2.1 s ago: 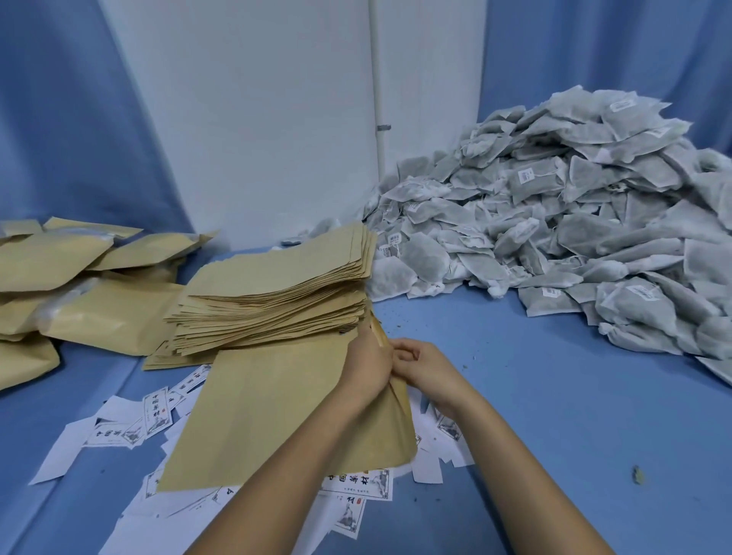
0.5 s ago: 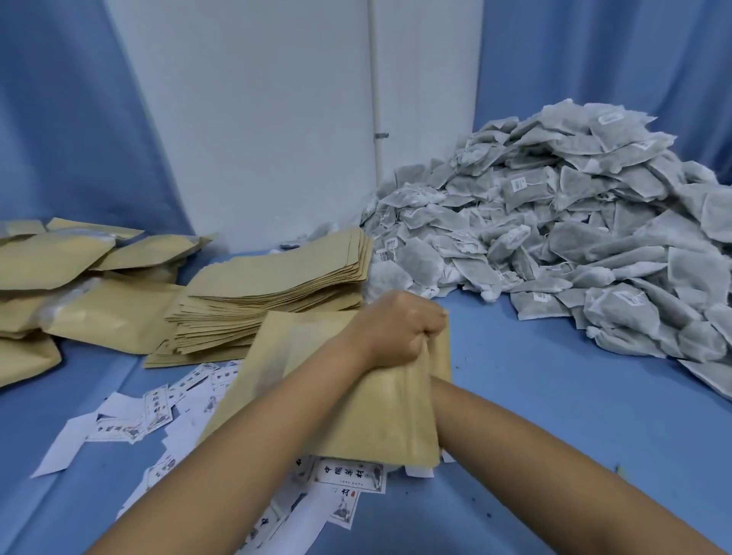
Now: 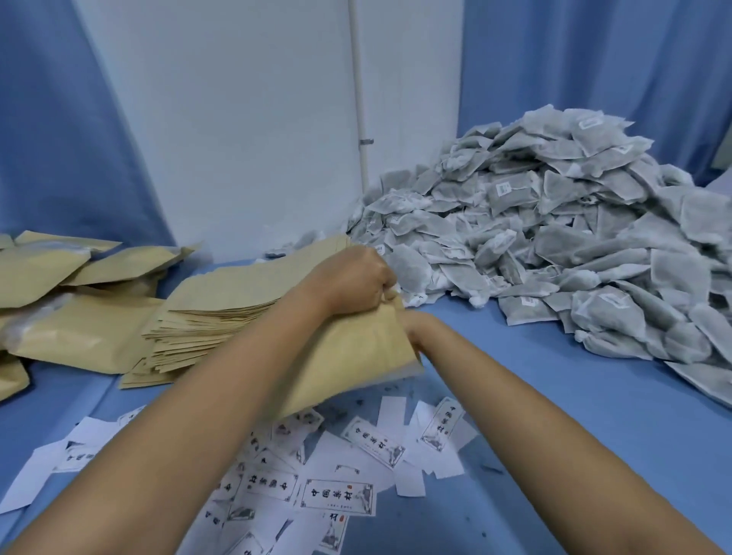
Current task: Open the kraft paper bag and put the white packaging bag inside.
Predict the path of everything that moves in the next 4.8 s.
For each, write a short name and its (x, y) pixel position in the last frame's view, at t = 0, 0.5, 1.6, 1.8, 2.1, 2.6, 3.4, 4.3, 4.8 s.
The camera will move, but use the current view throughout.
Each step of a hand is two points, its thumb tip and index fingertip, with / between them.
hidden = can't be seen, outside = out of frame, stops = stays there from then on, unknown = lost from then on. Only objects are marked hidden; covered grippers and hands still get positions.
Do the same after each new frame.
kraft paper bag with clear window: (315, 360) (335, 323) (233, 402) (232, 411) (224, 412) (226, 420) (203, 395) (203, 402) (195, 413)
handful of white sachets: hidden (423, 234) (426, 277) (440, 254) (403, 288) (331, 324) hidden hidden hidden
white sachet: hidden hidden hidden hidden hidden hidden hidden (366, 342) (336, 371)
left hand: (366, 284)/(367, 292) (383, 251)/(384, 255) (305, 331)/(307, 341) (302, 336)/(304, 350) (305, 340)/(315, 355) (282, 317)/(284, 330) (285, 324)/(286, 343) (272, 327)/(276, 341) (270, 333)/(274, 346)
right hand: (354, 314)/(364, 312) (390, 249)/(412, 210) (416, 297)/(427, 279) (422, 272)/(421, 288) (421, 268)/(405, 268) (349, 360)/(340, 367) (301, 363)/(294, 367) (378, 350)/(370, 326) (329, 393)/(340, 359)

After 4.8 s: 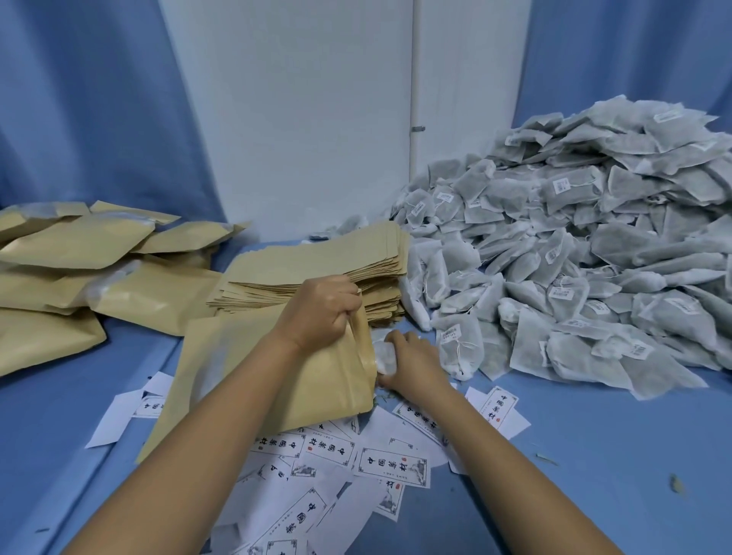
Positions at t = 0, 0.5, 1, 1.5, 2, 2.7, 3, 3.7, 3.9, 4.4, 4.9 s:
kraft paper bag with clear window: (269, 375) (282, 370) (241, 358) (251, 376) (281, 378) (271, 360) (244, 337) (346, 274) (344, 276) (342, 279) (338, 283)
white sachet: (385, 352) (369, 325) hidden hidden hidden hidden hidden hidden hidden hidden hidden
left hand: (337, 308)/(340, 321) (350, 297)/(348, 306) (266, 276)/(267, 283) (281, 298)/(284, 303) (321, 291)/(323, 303) (334, 280)/(339, 291) (348, 286)/(369, 299) (324, 318)/(319, 313) (323, 320)/(313, 317) (324, 324)/(316, 318) (318, 332)/(311, 326)
right hand: (378, 372)/(389, 341) (357, 340)/(365, 342) (350, 334)/(346, 330) (350, 351)/(347, 356) (326, 313)/(316, 312) (339, 262)/(316, 280) (340, 267)/(333, 269) (393, 287)/(397, 286) (392, 291)/(400, 292) (379, 299)/(388, 299) (393, 304)/(402, 309)

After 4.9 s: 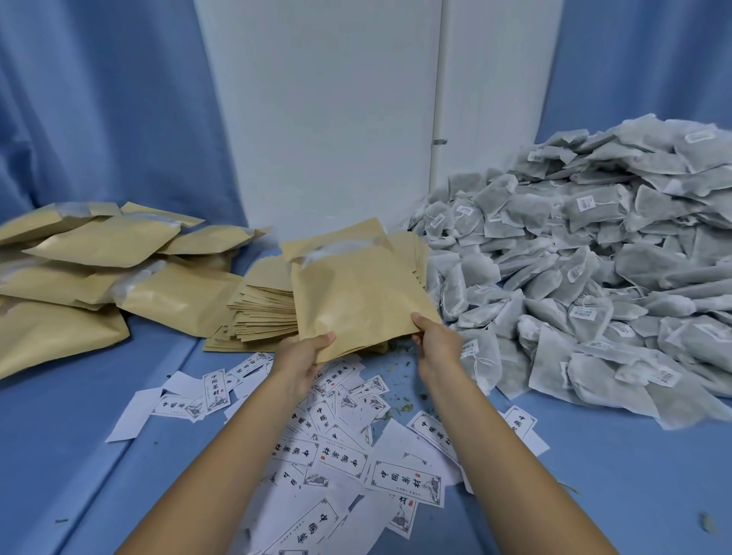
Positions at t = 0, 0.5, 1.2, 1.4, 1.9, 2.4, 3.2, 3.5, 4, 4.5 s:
kraft paper bag with clear window: (357, 292) (356, 293) (358, 294) (357, 297) (364, 299) (363, 298) (352, 299) (350, 302) (298, 287) (151, 277)
left hand: (335, 340)/(328, 334) (338, 338)/(329, 333) (346, 342)/(339, 337) (349, 352)/(343, 350) (345, 363)/(343, 367) (337, 366)/(336, 374) (323, 356)/(312, 370) (313, 360)/(309, 374) (234, 330)/(243, 326) (34, 321)/(41, 310)
right hand: (411, 316)/(419, 321) (388, 319)/(395, 323) (376, 332)/(381, 333) (373, 334)/(377, 337) (365, 346)/(373, 351) (348, 361)/(357, 361) (387, 318)/(397, 315) (403, 312)/(407, 319) (359, 307)/(348, 303) (194, 306)/(187, 288)

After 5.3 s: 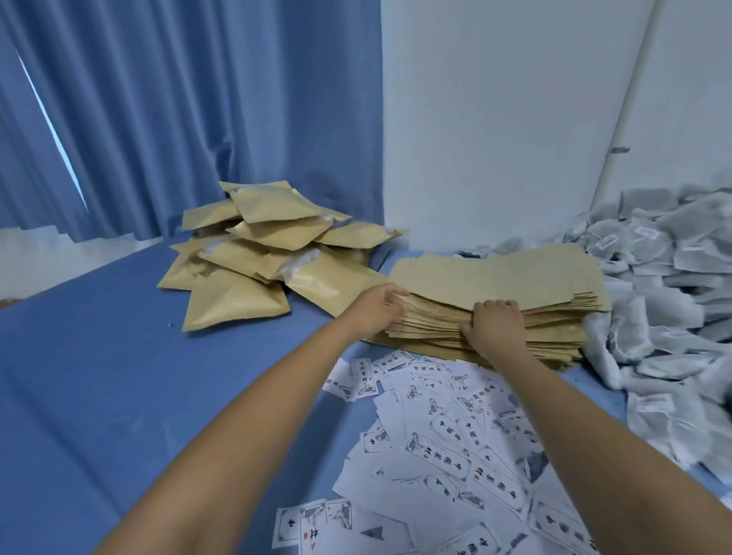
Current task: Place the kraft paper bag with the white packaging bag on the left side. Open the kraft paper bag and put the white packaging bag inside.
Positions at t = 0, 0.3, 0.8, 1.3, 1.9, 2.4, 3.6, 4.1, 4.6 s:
kraft paper bag: (492, 281) (484, 295) (505, 392) (464, 413) (455, 413) (455, 415) (493, 390) (492, 381) (521, 381)
left hand: (404, 307)/(407, 298) (457, 337)/(469, 304) (525, 458)/(535, 424) (559, 373)/(559, 381) (551, 372)/(554, 382) (538, 386)/(544, 377) (587, 361)/(609, 354) (569, 320)/(587, 333) (613, 348)/(610, 359)
right hand: (467, 320)/(481, 311) (500, 346)/(487, 340) (605, 382)/(610, 369) (570, 388)/(553, 378) (554, 395)/(539, 377) (552, 398)/(547, 398) (598, 367)/(588, 354) (601, 351)/(598, 356) (569, 374)/(547, 360)

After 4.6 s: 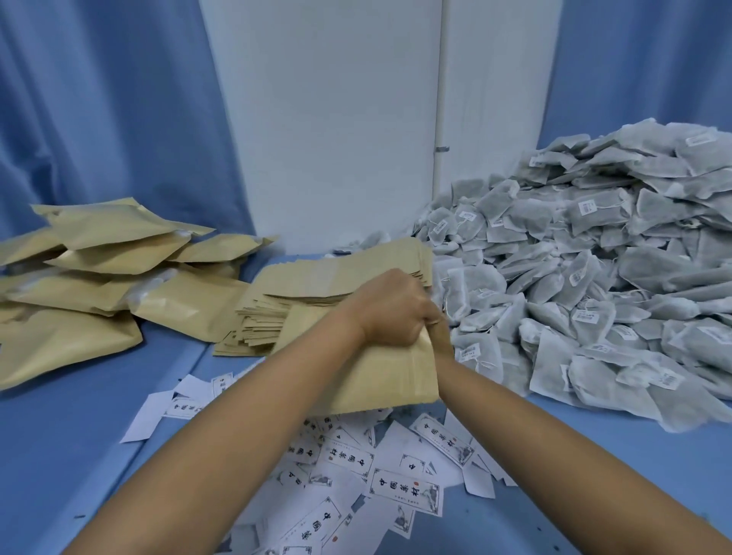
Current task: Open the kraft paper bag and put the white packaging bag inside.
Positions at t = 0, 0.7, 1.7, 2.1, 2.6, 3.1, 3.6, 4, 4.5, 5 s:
kraft paper bag: (349, 360) (360, 363) (324, 362) (339, 354) (355, 360) (328, 369) (268, 369) (259, 376) (261, 358) (271, 355)
handful of white sachets: (476, 360) (470, 330) hidden hidden hidden hidden hidden hidden hidden hidden
handful of white sachets: hidden hidden (506, 310) (506, 310) (474, 312) (432, 308) hidden hidden hidden hidden
left hand: (405, 316)/(407, 325) (428, 324)/(430, 332) (414, 309)/(415, 321) (389, 304)/(390, 315) (405, 310)/(405, 322) (382, 294)/(385, 307) (363, 306)/(367, 317) (343, 304)/(345, 315) (287, 286)/(291, 300) (297, 286)/(299, 298)
right hand: (396, 344)/(381, 336) (477, 342)/(481, 327) (402, 344)/(404, 354) (423, 304)/(415, 298) (471, 329)/(478, 313) (429, 312)/(421, 299) (360, 327)/(361, 336) (334, 317)/(327, 316) (332, 391)/(330, 382) (382, 302)/(386, 304)

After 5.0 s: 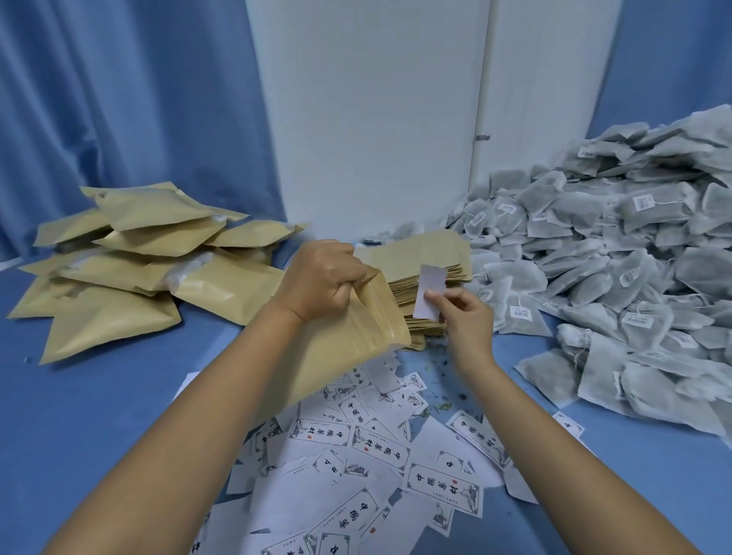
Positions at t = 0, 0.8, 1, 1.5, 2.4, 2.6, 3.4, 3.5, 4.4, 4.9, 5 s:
kraft paper bag: (315, 343) (336, 357) (338, 338) (311, 326) (394, 281) (392, 281) (389, 283) (388, 284) (378, 289) stops
left hand: (342, 274)/(343, 287) (371, 278)/(371, 288) (358, 257)/(360, 267) (427, 297)/(424, 310) (375, 333)/(371, 326) (373, 335)/(368, 326) (372, 342)/(371, 333) (370, 337)/(371, 333) (376, 348)/(377, 336) stops
right hand: (423, 295)/(429, 297) (378, 320)/(374, 324) (405, 263)/(402, 269) (423, 224)/(446, 265) (453, 300)/(453, 297) (451, 310)/(456, 310) (444, 314)/(448, 315) (444, 312)/(445, 316) (452, 319)/(452, 326) (444, 318)/(447, 322) (438, 321)/(446, 327)

